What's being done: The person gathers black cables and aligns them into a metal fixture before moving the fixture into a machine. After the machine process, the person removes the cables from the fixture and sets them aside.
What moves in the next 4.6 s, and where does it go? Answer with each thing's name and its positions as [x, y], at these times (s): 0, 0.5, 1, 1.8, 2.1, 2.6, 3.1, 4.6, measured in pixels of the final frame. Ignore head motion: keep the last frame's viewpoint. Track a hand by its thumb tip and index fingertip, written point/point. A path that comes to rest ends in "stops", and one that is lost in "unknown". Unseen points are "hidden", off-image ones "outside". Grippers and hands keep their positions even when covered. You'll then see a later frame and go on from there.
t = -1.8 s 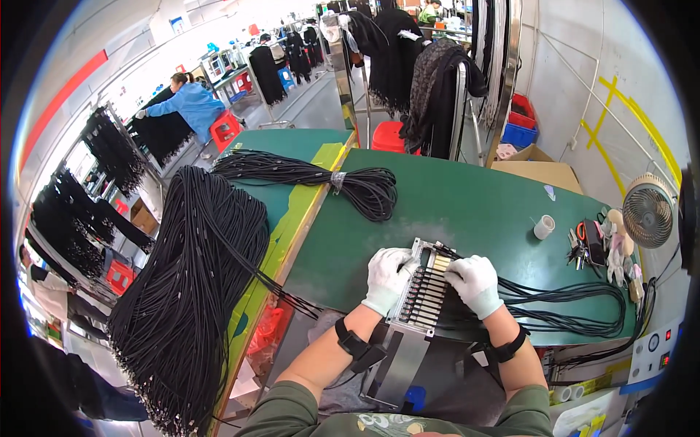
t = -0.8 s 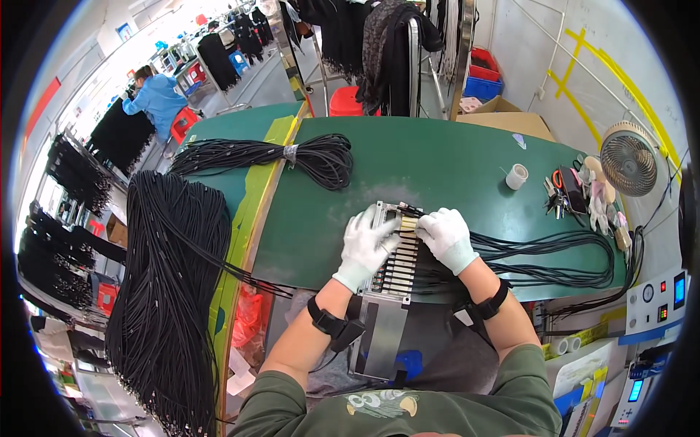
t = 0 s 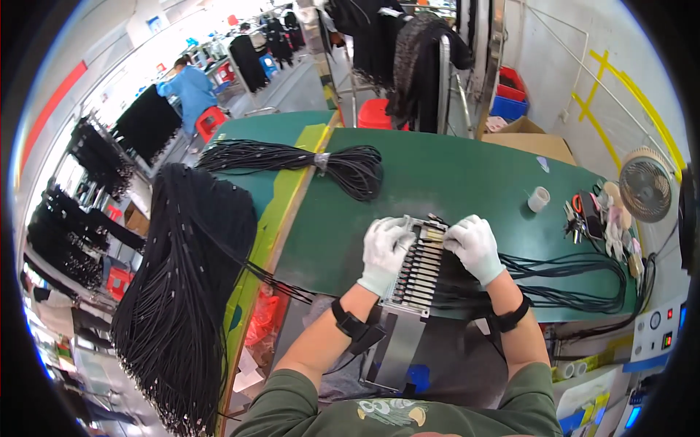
left hand: [411, 239]/[406, 234] [402, 233]/[400, 231] [400, 232]/[396, 225] [399, 237]/[400, 230] [423, 256]/[427, 241] [411, 237]/[406, 232] [416, 246]/[415, 242] [422, 248]/[420, 242]
right hand: [443, 243]/[447, 238] [444, 247]/[444, 240] [445, 243]/[448, 240] [454, 244]/[457, 244] [451, 244]/[455, 242] [452, 242]/[457, 238] [424, 252]/[428, 241] [431, 249]/[430, 250]

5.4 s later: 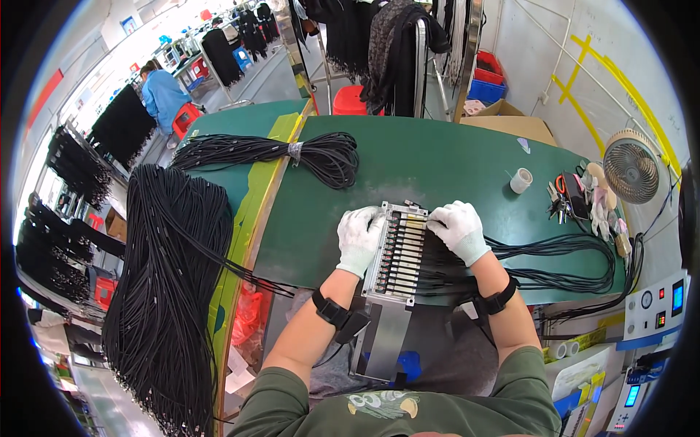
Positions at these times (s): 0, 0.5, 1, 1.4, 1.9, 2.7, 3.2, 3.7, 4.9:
hinged metal fixture lid: [382, 342] [382, 342] [382, 342] [382, 342] [382, 342] [382, 342] [382, 342] [378, 342] [405, 257]
left hand: [381, 217]/[377, 212] [403, 228]/[399, 211] [407, 232]/[404, 215] [402, 223]/[396, 218] [384, 211]/[380, 210] [379, 213]/[378, 209] [379, 214]/[378, 208] [358, 255]/[364, 246] [368, 265]/[372, 257]
right hand: [429, 224]/[434, 222] [426, 226]/[431, 224] [442, 215]/[448, 213] [411, 231]/[420, 225] [431, 219]/[437, 217] [436, 219]/[437, 216] [432, 225]/[424, 217] [393, 347]/[372, 339] [384, 238]/[406, 200]

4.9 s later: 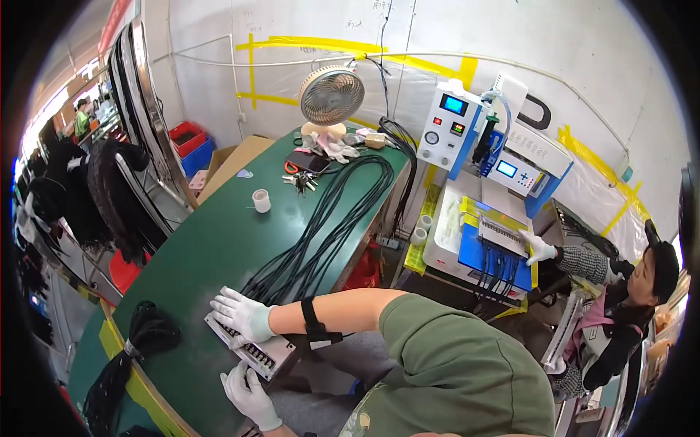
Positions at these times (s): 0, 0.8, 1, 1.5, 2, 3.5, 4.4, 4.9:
left hand: [247, 373]/[242, 367] [272, 432]/[261, 432] outside outside unknown

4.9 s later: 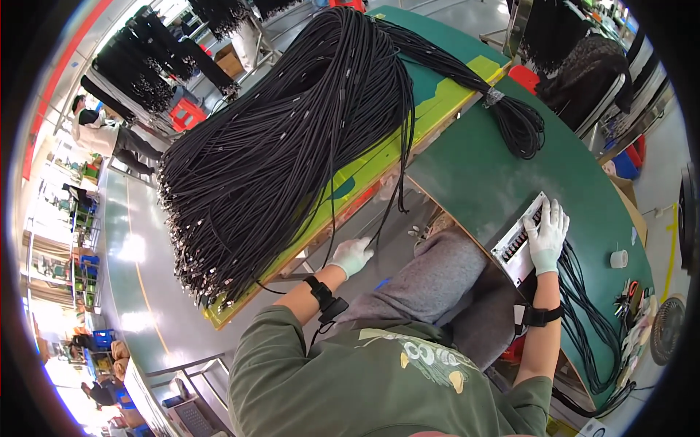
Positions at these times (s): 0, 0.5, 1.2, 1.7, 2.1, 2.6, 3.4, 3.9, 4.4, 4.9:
small bunch of black cables: [405, 153] [404, 138] [396, 120] [410, 94] [414, 95] [414, 96] [412, 101] hidden hidden hidden
left hand: [374, 257]/[368, 241] [398, 237]/[391, 222] [407, 129]/[392, 112] [410, 69]/[411, 71] [415, 75]/[413, 67] [417, 76]/[411, 65] [414, 74]/[410, 72] [481, 182]/[486, 159] [495, 202]/[501, 181] [497, 207]/[502, 185]

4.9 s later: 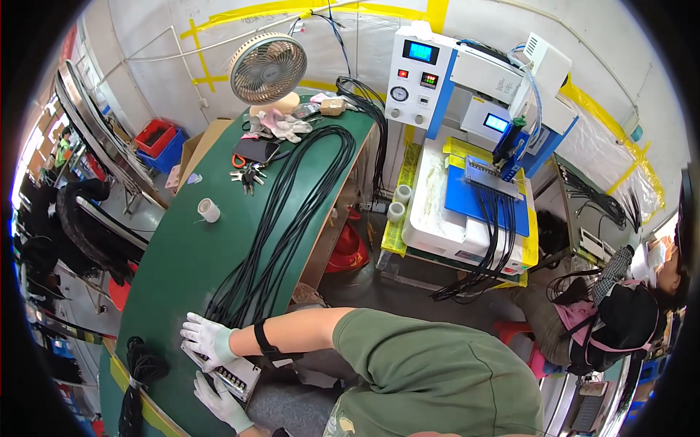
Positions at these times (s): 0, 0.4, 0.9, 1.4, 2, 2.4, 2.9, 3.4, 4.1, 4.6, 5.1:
right hand: [209, 371]/[184, 342] [207, 370]/[185, 343] [208, 371]/[184, 342] [208, 370]/[185, 341] [210, 370]/[186, 341] [206, 371]/[183, 339] [302, 376]/[308, 383] [309, 353]/[320, 367] [308, 350]/[323, 365] [306, 348]/[320, 365] [301, 348]/[315, 366]

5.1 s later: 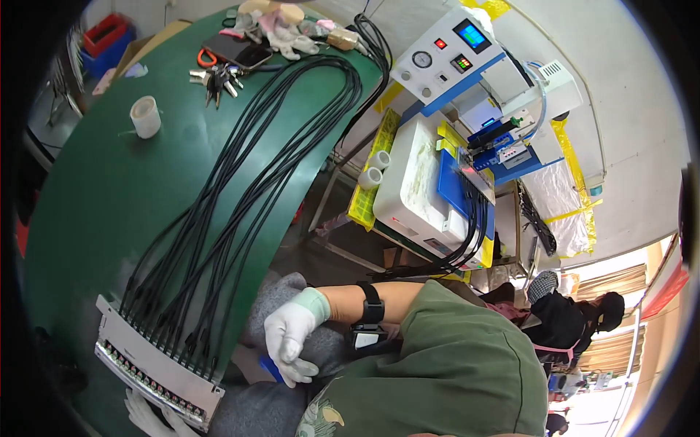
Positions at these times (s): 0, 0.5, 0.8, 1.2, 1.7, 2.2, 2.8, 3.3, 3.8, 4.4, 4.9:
left hand: [164, 401]/[134, 386] [167, 382]/[143, 374] [159, 374]/[135, 370] [157, 364]/[135, 360] [154, 358]/[132, 354] stops
right hand: [288, 360]/[303, 378] [281, 342]/[293, 357] [254, 342]/[272, 351] [221, 328]/[239, 331] [223, 318]/[224, 323] [218, 315]/[223, 322] [209, 312]/[218, 321] [209, 313]/[220, 321] [212, 308]/[219, 315] [218, 298]/[209, 297] [226, 329]/[226, 331]

